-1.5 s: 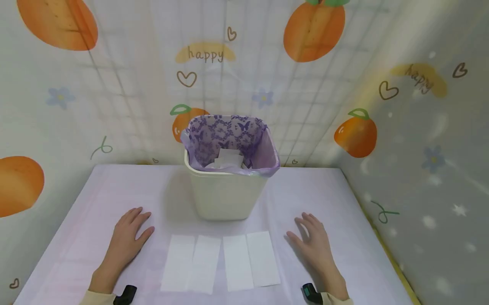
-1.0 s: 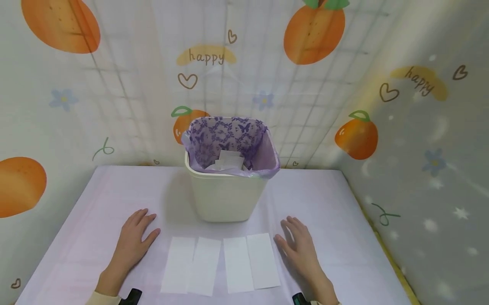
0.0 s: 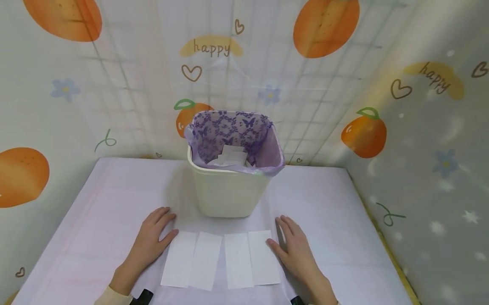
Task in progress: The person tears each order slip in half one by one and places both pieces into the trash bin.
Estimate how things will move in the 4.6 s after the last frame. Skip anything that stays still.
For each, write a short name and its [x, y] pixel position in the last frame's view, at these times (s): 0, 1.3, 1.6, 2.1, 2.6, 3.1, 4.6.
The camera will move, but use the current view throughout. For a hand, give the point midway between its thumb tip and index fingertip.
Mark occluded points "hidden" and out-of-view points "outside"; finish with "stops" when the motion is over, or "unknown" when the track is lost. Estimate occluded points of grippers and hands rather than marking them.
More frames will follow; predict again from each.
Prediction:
white paper order slip: [179, 259] [179, 259] [179, 259] [179, 259] [179, 258] [179, 251] [194, 246]
left hand: [194, 221] [195, 232] [194, 232] [194, 231] [195, 231] [192, 224] [196, 228]
right hand: [287, 226] [248, 239] [226, 246] [210, 261] [209, 265] [211, 260] [223, 251]

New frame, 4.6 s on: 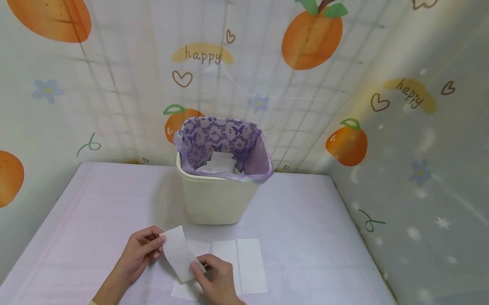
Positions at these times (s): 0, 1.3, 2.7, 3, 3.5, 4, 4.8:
white paper order slip: [181, 253] [197, 259] [206, 265] [206, 266] [206, 262] [211, 255] [217, 236]
left hand: [184, 235] [196, 256] [218, 251] [216, 249] [217, 248] [221, 239] [224, 220]
right hand: [211, 258] [227, 248] [232, 254] [232, 255] [233, 253] [237, 246] [244, 229]

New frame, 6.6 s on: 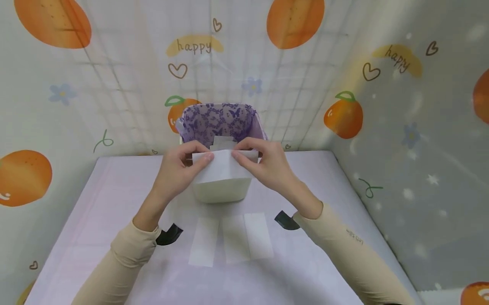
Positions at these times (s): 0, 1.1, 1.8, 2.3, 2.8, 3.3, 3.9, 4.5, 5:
white paper order slip: [223, 165] [226, 130] [224, 118] [221, 110] [220, 102] [223, 104] [223, 103] [235, 96] [238, 135]
left hand: [228, 157] [238, 117] [236, 106] [234, 97] [233, 87] [236, 93] [235, 109] [232, 112] [230, 109]
right hand: [250, 154] [249, 119] [246, 107] [244, 99] [243, 90] [244, 92] [248, 86] [251, 81] [253, 92]

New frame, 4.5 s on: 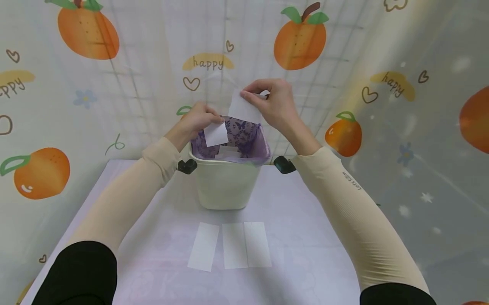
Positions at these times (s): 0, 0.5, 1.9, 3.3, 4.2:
white paper order slip: [243, 108] [244, 144] hidden hidden hidden
left hand: [239, 123] [238, 120] [217, 114] [201, 141] [202, 158]
right hand: [258, 96] [260, 105] [284, 115] [300, 150] [292, 172]

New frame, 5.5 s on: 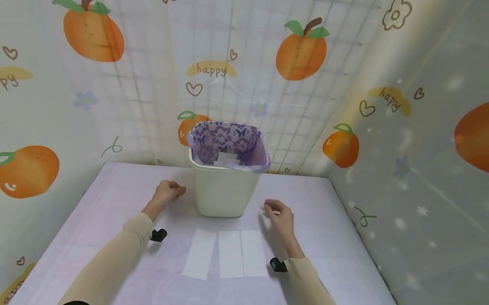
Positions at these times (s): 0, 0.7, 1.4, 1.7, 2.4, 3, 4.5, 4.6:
white paper order slip: [199, 254] [199, 254] [199, 254] [199, 254] [199, 254] [199, 254] [202, 246] [205, 245]
left hand: [203, 188] [199, 196] [198, 207] [200, 209] [211, 217] [220, 227] stops
right hand: [280, 201] [280, 208] [282, 215] [280, 217] [267, 228] [254, 237] [245, 245] [245, 245]

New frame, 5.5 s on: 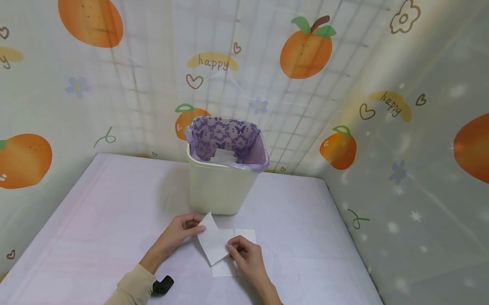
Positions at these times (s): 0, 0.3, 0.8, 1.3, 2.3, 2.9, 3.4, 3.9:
white paper order slip: [212, 239] [211, 239] [217, 244] [216, 252] [215, 259] [216, 258] [215, 256] [218, 247]
left hand: [222, 223] [220, 223] [222, 233] [225, 237] [228, 242] [229, 241] [230, 238] [233, 232]

